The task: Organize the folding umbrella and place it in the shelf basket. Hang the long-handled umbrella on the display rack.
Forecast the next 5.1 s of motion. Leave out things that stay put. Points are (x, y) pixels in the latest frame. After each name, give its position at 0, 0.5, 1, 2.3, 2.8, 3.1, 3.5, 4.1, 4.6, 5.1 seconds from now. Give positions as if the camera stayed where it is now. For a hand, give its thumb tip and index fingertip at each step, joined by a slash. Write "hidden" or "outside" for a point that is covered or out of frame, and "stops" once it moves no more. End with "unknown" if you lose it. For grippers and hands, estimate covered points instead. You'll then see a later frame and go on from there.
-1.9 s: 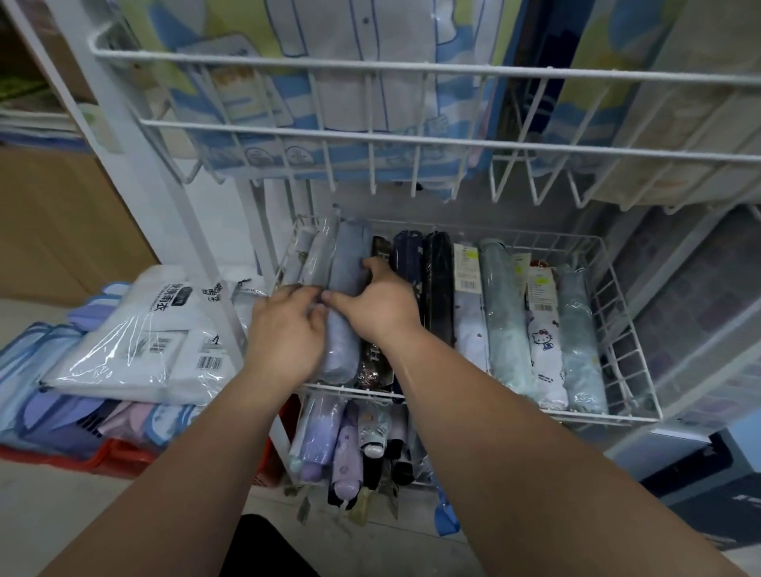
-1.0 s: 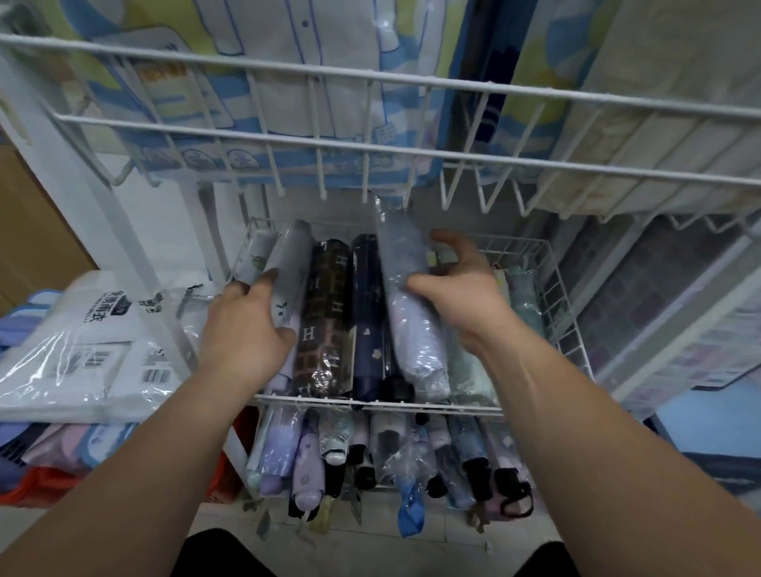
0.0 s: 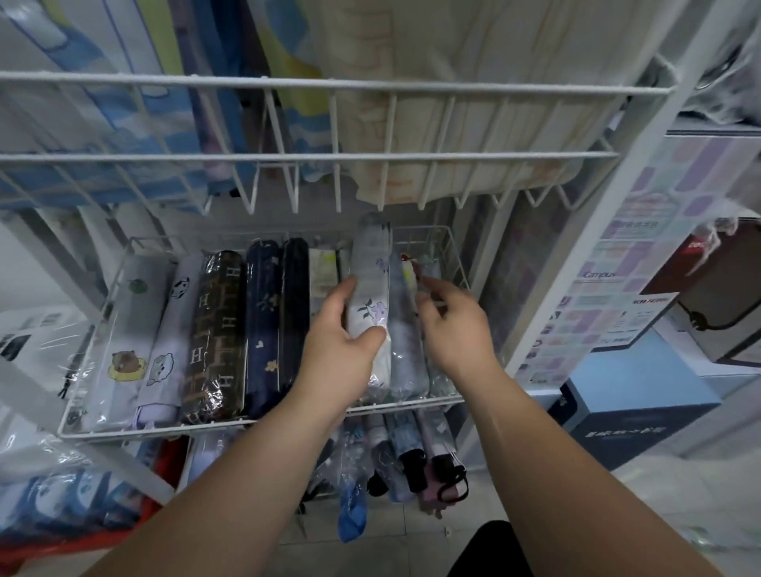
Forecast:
white folding umbrella with purple floral print: (370, 306) (449, 296) (447, 314) (456, 330) stops
left hand: (378, 327)/(362, 274) (474, 316)/(455, 287) (465, 389)/(455, 305) (585, 508)/(581, 474) outside outside outside outside unknown
right hand: (421, 291)/(423, 277) (485, 325)/(475, 306) (522, 337)/(518, 322) (639, 508)/(640, 488) outside outside outside outside unknown

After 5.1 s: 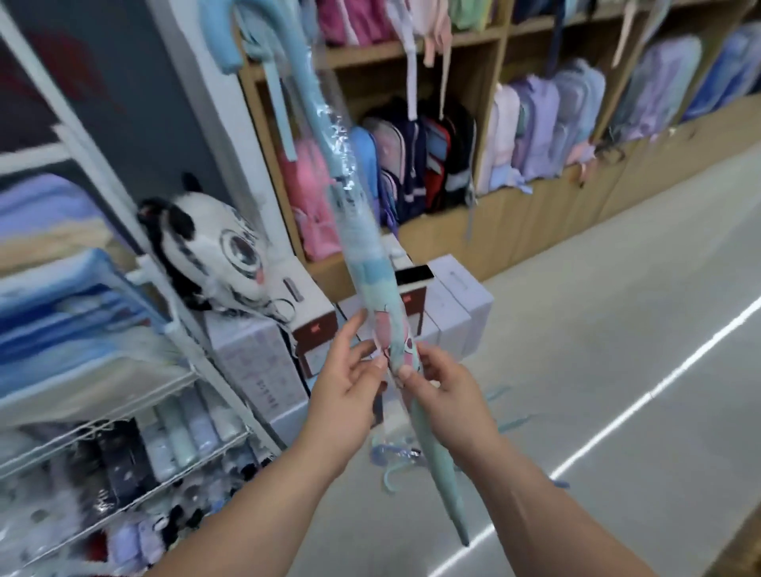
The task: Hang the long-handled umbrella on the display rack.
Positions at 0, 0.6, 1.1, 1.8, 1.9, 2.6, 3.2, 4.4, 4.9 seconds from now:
mint long umbrella with pink cartoon print and blue handle: (388, 319) (241, 94) outside outside outside outside hidden outside outside
left hand: (379, 354)/(369, 309) (141, 277)/(63, 183) outside outside outside outside outside outside outside
right hand: (402, 370)/(396, 353) (39, 125)/(58, 118) outside outside outside outside outside outside outside

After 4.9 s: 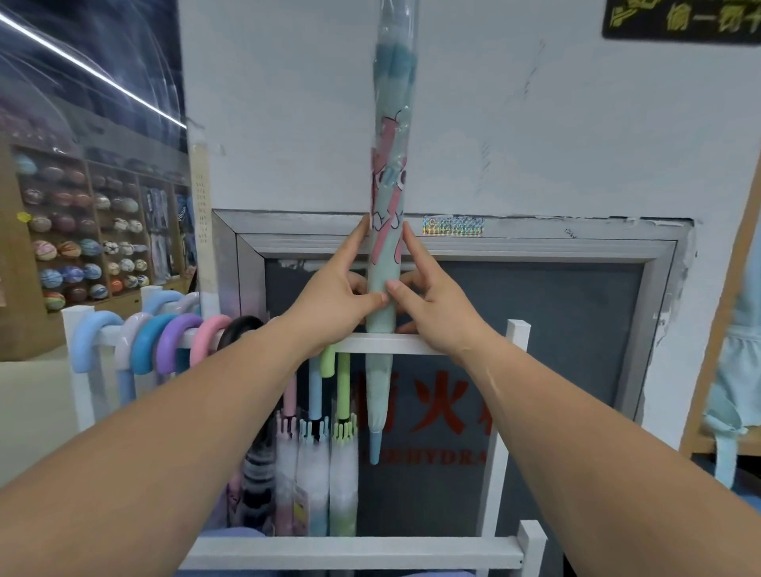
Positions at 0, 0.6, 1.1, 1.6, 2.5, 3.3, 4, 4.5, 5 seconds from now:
mint long umbrella with pink cartoon print and blue handle: (389, 173) (389, 209) (396, 263) (386, 295) (391, 371) (387, 405) (377, 439) (393, 513) (367, 516)
left hand: (394, 293)/(368, 211) (383, 260)/(367, 206) (392, 311)/(394, 230) (382, 277)/(369, 227) (393, 301)/(387, 247) (393, 312)/(394, 286) (381, 320)/(378, 300) (353, 374)/(353, 303) (352, 375)/(354, 303)
right hand: (388, 279)/(405, 219) (386, 303)/(393, 241) (395, 287)/(392, 261) (390, 308)/(387, 297) (399, 289)/(396, 277) (427, 215)/(419, 217) (397, 247)/(397, 225) (372, 347)/(375, 319) (373, 363)/(371, 315)

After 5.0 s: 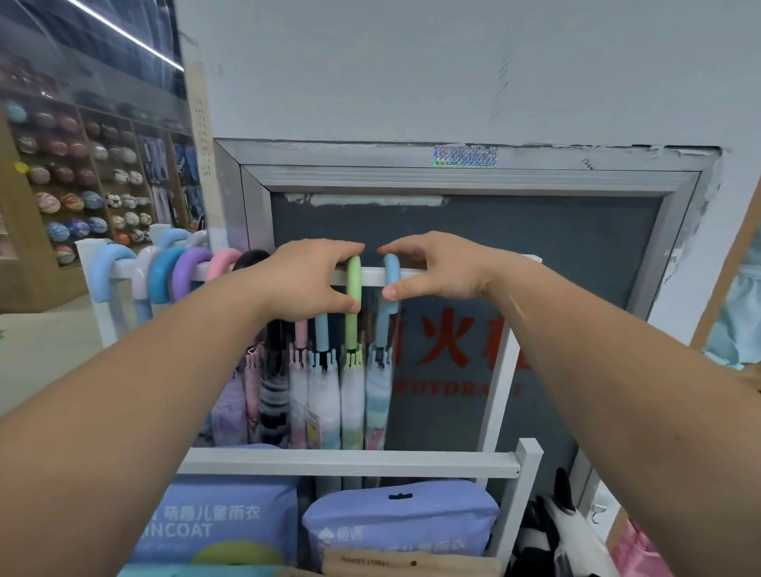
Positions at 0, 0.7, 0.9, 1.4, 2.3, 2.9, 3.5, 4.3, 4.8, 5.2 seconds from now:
mint long umbrella with pink cartoon print and blue handle: (376, 434) (393, 422) stops
left hand: (361, 305)/(362, 237) (558, 388)/(555, 307) outside unknown
right hand: (382, 294)/(379, 250) (682, 440)/(660, 378) outside unknown

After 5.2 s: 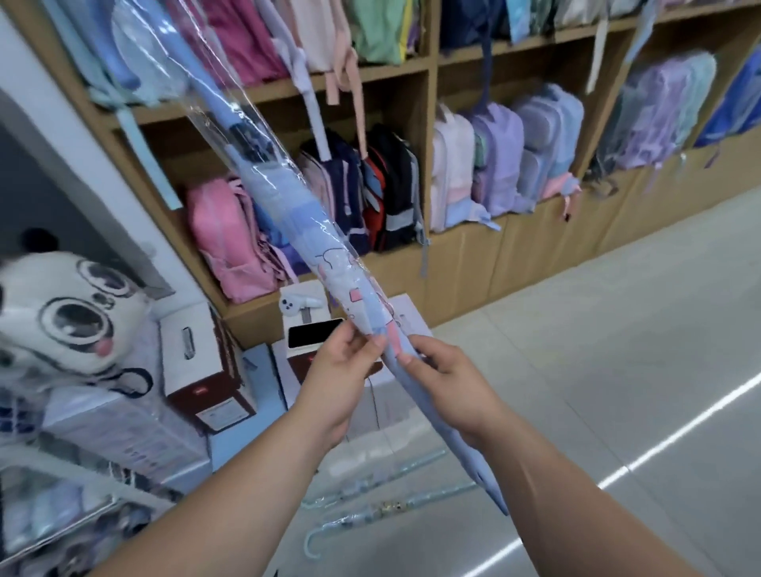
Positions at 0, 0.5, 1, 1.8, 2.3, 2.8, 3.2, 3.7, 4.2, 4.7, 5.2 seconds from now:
lavender long umbrella with cartoon print: (354, 292) (142, 231) outside outside hidden hidden hidden outside outside outside outside
left hand: (380, 337)/(384, 321) (179, 276)/(175, 257) outside outside outside outside outside outside outside outside outside
right hand: (404, 355)/(390, 358) (285, 368)/(283, 333) (63, 324)/(45, 302) outside outside outside outside outside outside outside outside

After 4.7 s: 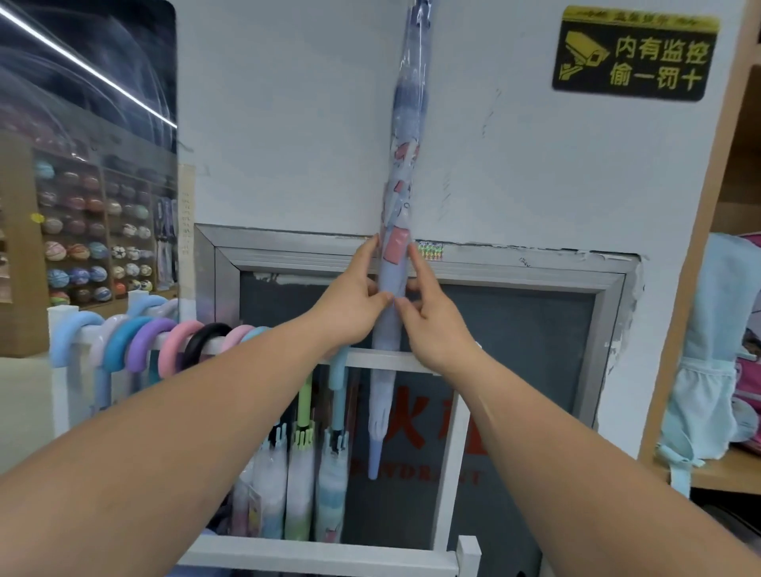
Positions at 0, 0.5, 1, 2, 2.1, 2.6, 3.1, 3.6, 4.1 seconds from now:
lavender long umbrella with cartoon print: (400, 196) (388, 251) (391, 301) (377, 410) (377, 415) (374, 437) (372, 439) (377, 441) (364, 486)
left hand: (394, 288)/(383, 232) (380, 271)/(377, 236) (403, 286)/(391, 236) (386, 305)/(387, 272) (385, 307)/(387, 270) (386, 333)/(397, 298) (382, 336)/(393, 305) (385, 338)/(395, 307) (368, 360)/(353, 327)
right hand: (401, 296)/(411, 240) (384, 311)/(409, 241) (391, 262)/(407, 220) (384, 319)/(385, 288) (382, 327)/(382, 294) (417, 214)/(420, 189) (396, 241)/(396, 209) (401, 246)/(404, 219) (367, 332)/(375, 291)

